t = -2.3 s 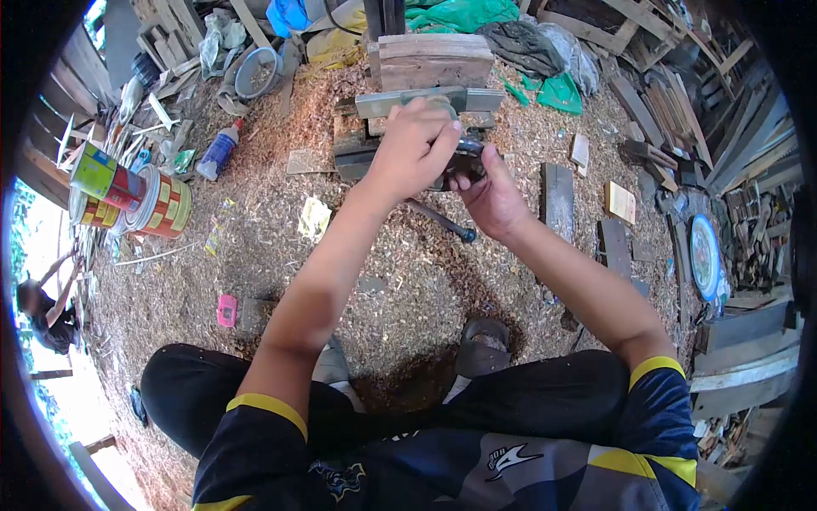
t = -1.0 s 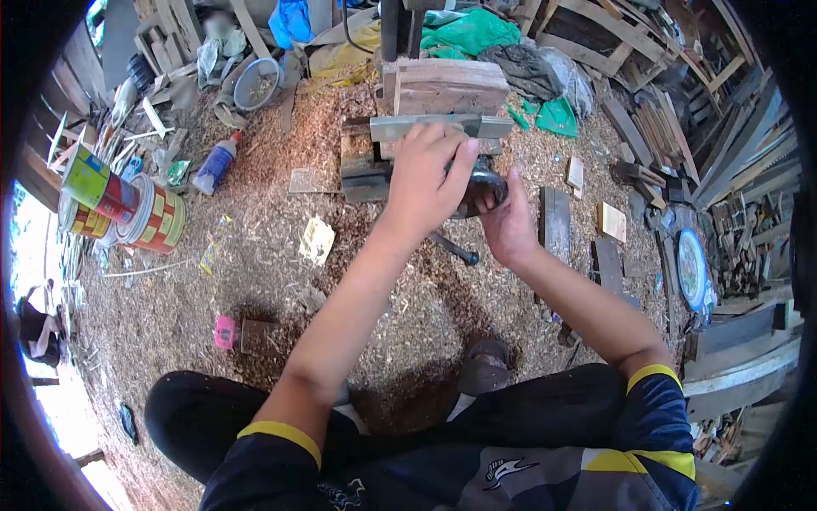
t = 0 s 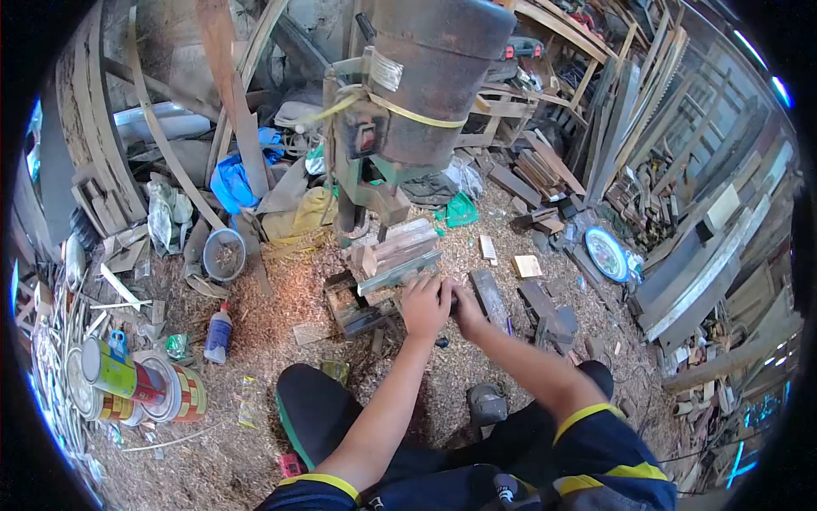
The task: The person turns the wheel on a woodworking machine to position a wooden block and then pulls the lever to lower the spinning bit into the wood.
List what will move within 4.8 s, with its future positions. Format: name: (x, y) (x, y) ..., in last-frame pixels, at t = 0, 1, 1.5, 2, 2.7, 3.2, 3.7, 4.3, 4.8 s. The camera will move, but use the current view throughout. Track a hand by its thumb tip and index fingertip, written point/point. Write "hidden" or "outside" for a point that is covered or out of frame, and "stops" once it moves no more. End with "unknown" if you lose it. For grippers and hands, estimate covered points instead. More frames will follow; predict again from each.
long green lever with black grip: hidden hidden hidden hidden (379, 89) (398, 71) (421, 69) (453, 67) (457, 68)
right hand: (454, 282)/(444, 289) (449, 302)/(449, 306) (537, 212)/(517, 225) (434, 87)/(424, 93) (377, 26)/(367, 43) outside unknown

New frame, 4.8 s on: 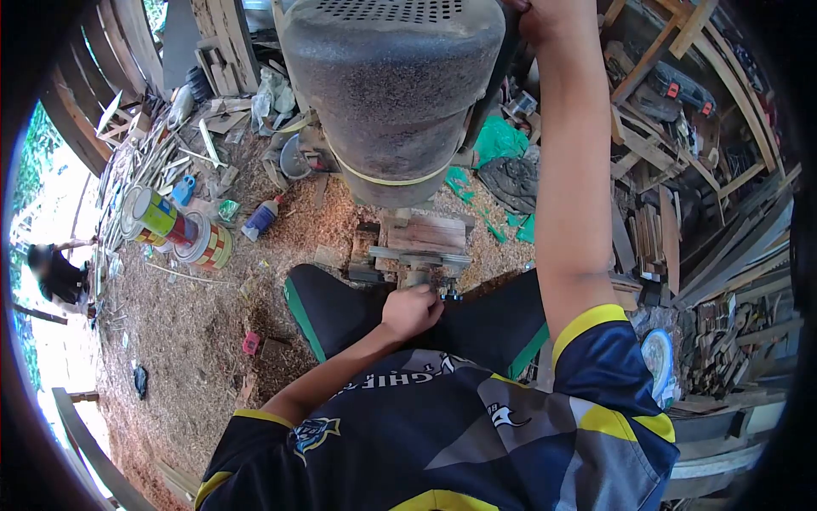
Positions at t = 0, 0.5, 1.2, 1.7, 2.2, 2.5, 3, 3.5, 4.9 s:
long green lever with black grip: (495, 74) (497, 73) (503, 74) (498, 85) (494, 95) (492, 100) (490, 107) hidden hidden

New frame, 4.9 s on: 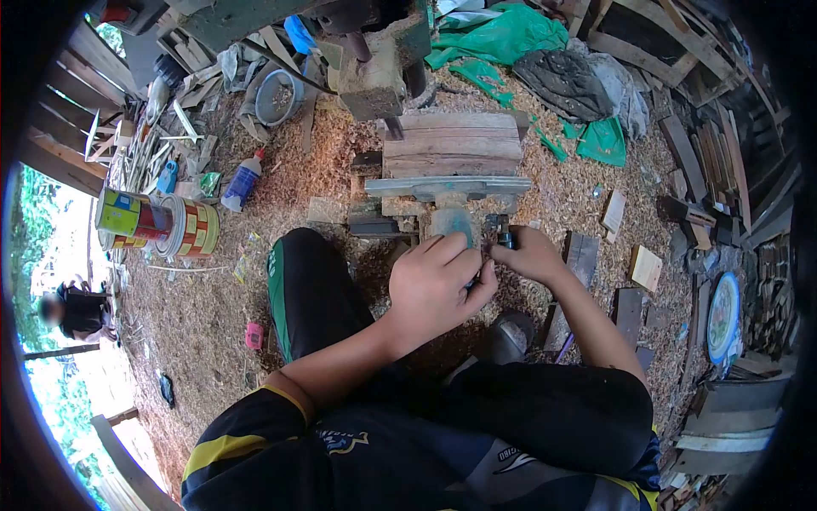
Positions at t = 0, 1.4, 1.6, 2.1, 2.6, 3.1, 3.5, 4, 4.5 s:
right hand: (491, 251)/(501, 251) (499, 245)/(517, 240) (510, 237)/(515, 243) (506, 241)/(506, 249) (517, 241)/(508, 244) (521, 247)/(516, 248) (522, 240)/(512, 246) (524, 239)/(502, 251) (523, 234)/(490, 252)

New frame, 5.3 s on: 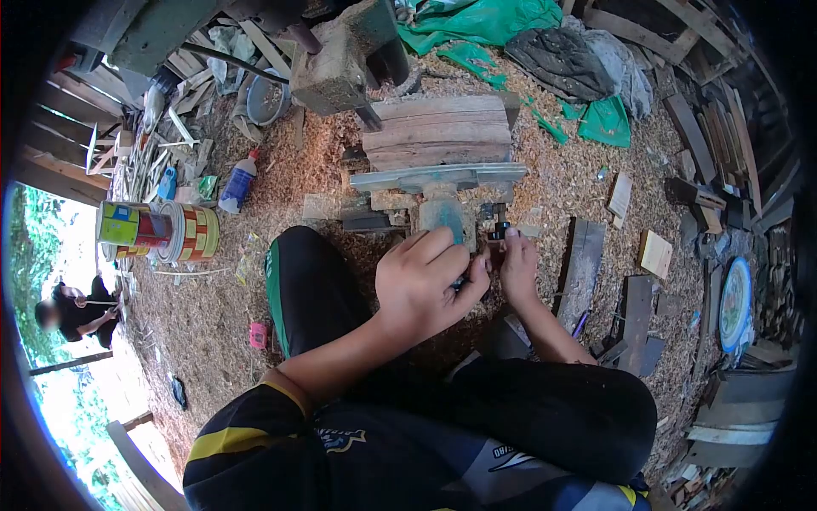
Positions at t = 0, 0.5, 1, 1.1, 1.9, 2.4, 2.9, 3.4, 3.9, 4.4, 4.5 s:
right hand: (506, 227)/(492, 242) (527, 221)/(493, 242) (505, 226)/(494, 245) (505, 224)/(493, 245) (501, 229)/(498, 238) (523, 226)/(483, 250) (522, 229)/(485, 244) (518, 227)/(486, 240) (500, 236)/(514, 228) (507, 226)/(502, 231) (509, 226)/(498, 233)

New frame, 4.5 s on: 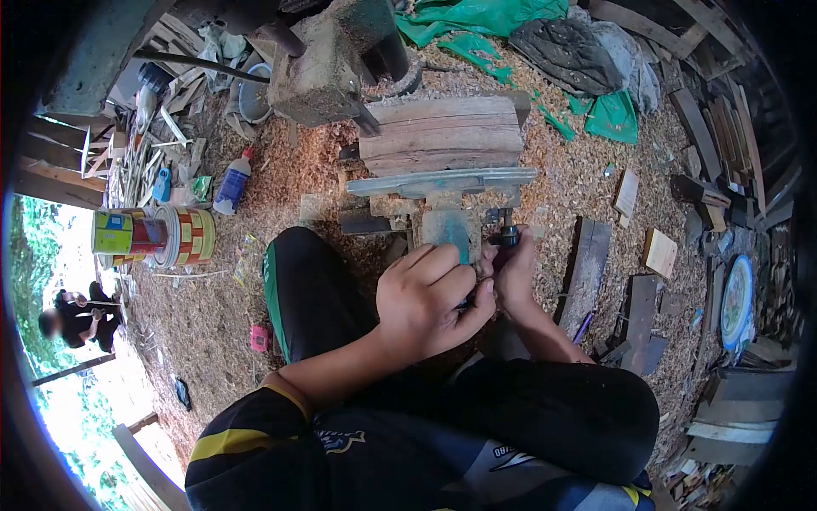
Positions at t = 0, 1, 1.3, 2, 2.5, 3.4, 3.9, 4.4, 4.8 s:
right hand: (516, 230)/(503, 236) (493, 235)/(518, 226) (492, 239)/(521, 236) (494, 232)/(516, 236) (499, 229)/(514, 238) (521, 226)/(491, 243) (525, 228)/(499, 240) (502, 233)/(506, 226) (495, 236)/(509, 234)

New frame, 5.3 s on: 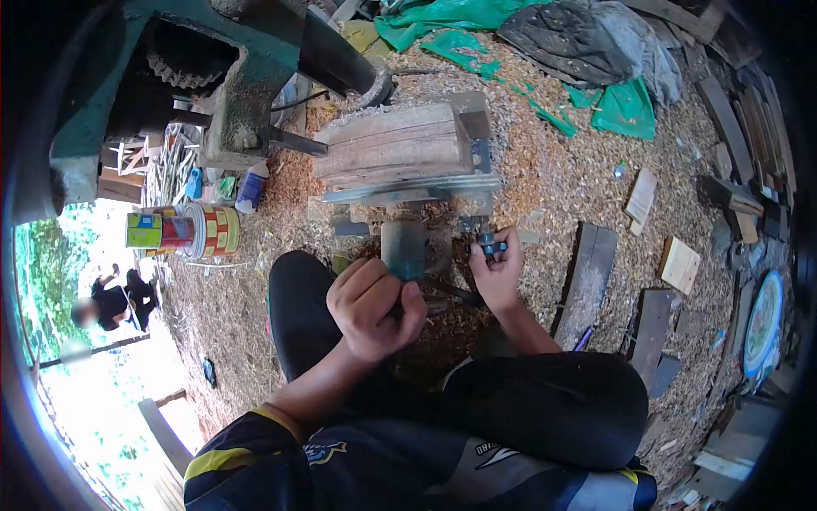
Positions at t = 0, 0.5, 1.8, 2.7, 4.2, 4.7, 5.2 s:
dark metal handwheel: (397, 308) (395, 308) (395, 310) (401, 304) (403, 308) (400, 316) (368, 343)
left hand: (410, 281)/(393, 301) (409, 283)/(395, 300) (413, 286)/(397, 301) (415, 285)/(400, 298) (416, 288)/(399, 303) (409, 303)/(398, 301) (108, 282)/(94, 274)
right hand: (468, 246)/(490, 245) (498, 238)/(469, 239) (479, 243)/(490, 234) (478, 250)/(490, 226) (467, 249)/(494, 231) (498, 257)/(529, 229) (378, 367)/(366, 317)

